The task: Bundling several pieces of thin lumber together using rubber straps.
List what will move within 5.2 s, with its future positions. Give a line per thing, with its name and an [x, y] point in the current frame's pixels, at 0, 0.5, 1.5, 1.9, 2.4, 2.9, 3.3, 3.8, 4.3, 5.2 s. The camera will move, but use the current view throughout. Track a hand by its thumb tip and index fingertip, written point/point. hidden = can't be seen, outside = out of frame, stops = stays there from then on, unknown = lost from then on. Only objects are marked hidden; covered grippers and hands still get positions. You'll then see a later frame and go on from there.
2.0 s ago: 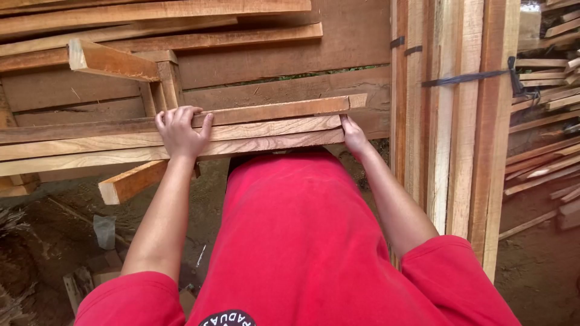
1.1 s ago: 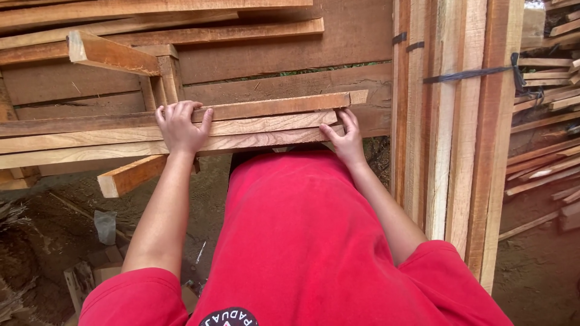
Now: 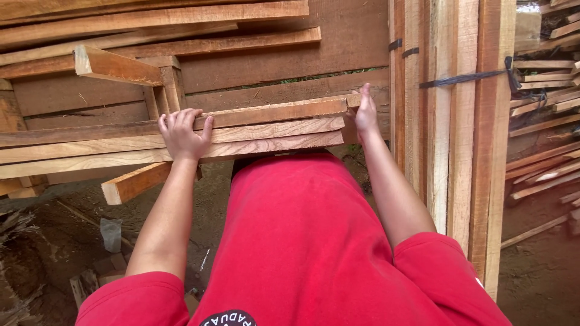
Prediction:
left hand: [213, 119]/[202, 112] [220, 125]/[200, 106] [235, 123]/[220, 110] [233, 123]/[219, 111] [216, 118]/[205, 114] [207, 114]/[204, 117] [206, 115]/[205, 116] [217, 116]/[203, 111] [227, 122]/[203, 114] [185, 105]/[183, 117]
right hand: [370, 81]/[361, 88] [348, 90]/[344, 92] [337, 93]/[334, 96] [345, 99]/[336, 103] [339, 100]/[334, 102] [348, 99]/[343, 94] [364, 96]/[348, 94] [356, 99]/[348, 104] [364, 95]/[337, 101] [337, 102]/[338, 97]

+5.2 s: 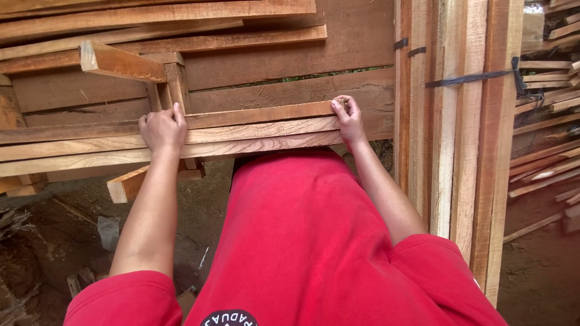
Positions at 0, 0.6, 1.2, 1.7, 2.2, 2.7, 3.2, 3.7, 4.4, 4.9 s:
stack of thin lumber strips: [131, 143] [118, 146] [103, 135] [111, 132] [107, 138] [92, 137] [82, 133] [93, 131] [80, 107] [74, 117]
left hand: [178, 108]/[176, 120] [192, 121]/[173, 122] [206, 107]/[203, 97] [93, 101]/[96, 110] [94, 121]/[97, 124] [81, 115]/[86, 118] [35, 136]/[59, 152] [39, 136]/[84, 141] [29, 132]/[77, 137] [5, 126]/[62, 132]
right hand: [332, 103]/[333, 98] [339, 96]/[339, 89] [214, 84]/[212, 79] [186, 96]/[198, 101] [164, 107]/[180, 98] [88, 165]/[82, 106] [130, 150]/[93, 109] [131, 145]/[91, 110] [112, 137]/[82, 108] [103, 142]/[69, 95]

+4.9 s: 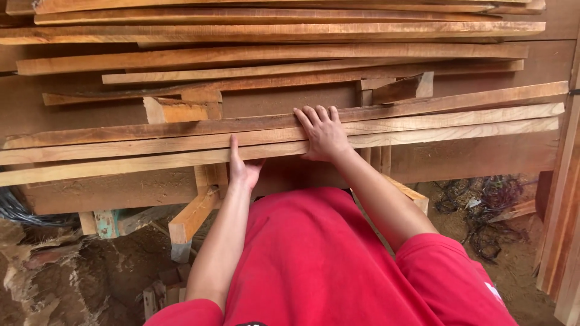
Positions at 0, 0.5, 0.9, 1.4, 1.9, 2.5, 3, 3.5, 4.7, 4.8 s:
stack of thin lumber strips: [286, 135] [291, 132] [292, 132] [295, 133] [301, 136] [305, 142] [321, 146] [324, 147] [314, 153] [310, 154]
left hand: [232, 135]/[245, 145] [292, 165]/[280, 141] [283, 157]/[283, 110] [286, 156]/[284, 109] [285, 158]/[287, 111] [368, 131]/[350, 112] [363, 127]/[355, 119] [368, 129]/[358, 118] [358, 139]/[352, 125] [352, 140]/[347, 127]
right hand: [305, 161]/[298, 115] [308, 157]/[301, 108] [308, 156]/[302, 109] [308, 157]/[303, 110] [324, 164]/[319, 140] [434, 133]/[454, 110] [536, 99]/[533, 107] [540, 99]/[540, 107] [527, 117]/[523, 132] [522, 117]/[517, 128]

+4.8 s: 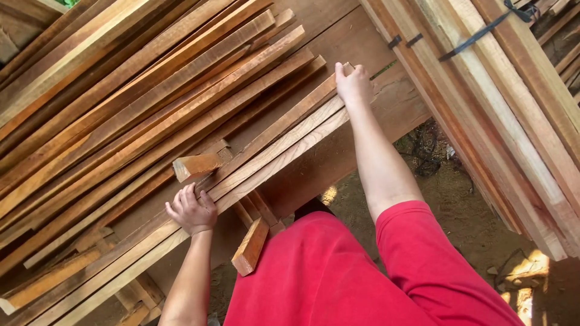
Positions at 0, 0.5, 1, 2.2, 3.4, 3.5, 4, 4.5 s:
stack of thin lumber strips: [172, 226] [167, 213] [167, 213] [167, 213] [167, 213] [167, 213] [163, 209] [159, 215]
left hand: [203, 191]/[195, 183] [274, 155]/[273, 142] [272, 151]/[269, 139] [184, 201]/[164, 188] [192, 220]/[161, 194] [194, 220]/[163, 192] [175, 224]/[169, 224] [126, 231]/[167, 224]
right hand: [336, 67]/[353, 72] [310, 112]/[322, 89] [302, 116]/[313, 94] [185, 217]/[165, 178] [190, 221]/[165, 188] [195, 217]/[166, 188] [181, 223]/[158, 190] [154, 217]/[181, 190]

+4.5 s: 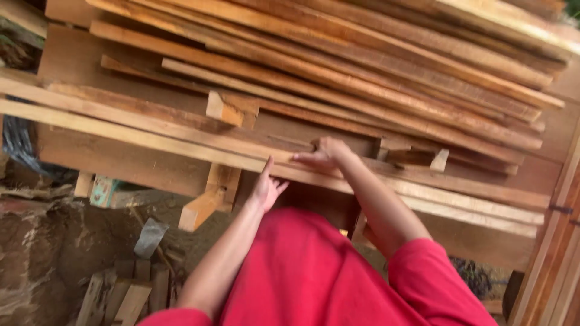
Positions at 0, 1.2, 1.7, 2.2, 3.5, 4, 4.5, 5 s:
stack of thin lumber strips: [295, 161] [302, 160] [299, 163] [303, 165] [314, 140] stops
left hand: [272, 149]/[273, 164] [293, 167]/[291, 184] [290, 156]/[288, 157] [291, 156]/[286, 158] [304, 154]/[298, 137] [237, 148]/[238, 133] [198, 148]/[189, 116] [192, 148]/[183, 115]
right hand: [292, 159]/[312, 154] [300, 166]/[315, 141] [296, 159]/[309, 156] [289, 153]/[302, 153] [309, 160]/[322, 142] [235, 164]/[235, 143] [219, 150]/[221, 124] [219, 146]/[224, 119]

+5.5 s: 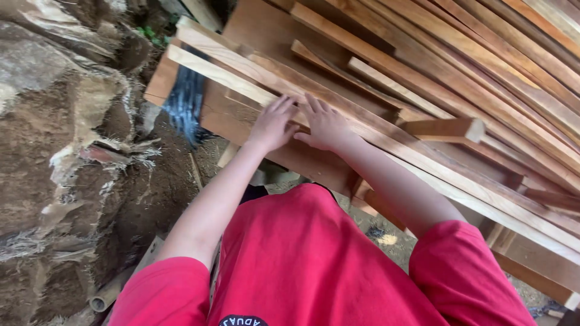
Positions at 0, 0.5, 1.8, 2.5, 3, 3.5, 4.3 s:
black rubber strap: hidden hidden [202, 88] [234, 108] [323, 132] [355, 136] [347, 156]
left hand: [298, 129]/[299, 110] [205, 95]/[206, 92] [200, 106]/[170, 88] [200, 109]/[173, 92] [294, 110]/[269, 80] [366, 133]/[359, 135] [353, 148]/[358, 152]
right hand: [298, 139]/[303, 105] [209, 111]/[213, 104] [205, 99]/[207, 99] [269, 116]/[284, 129] [347, 127]/[347, 129] [390, 134]/[380, 127] [342, 168]/[340, 172]

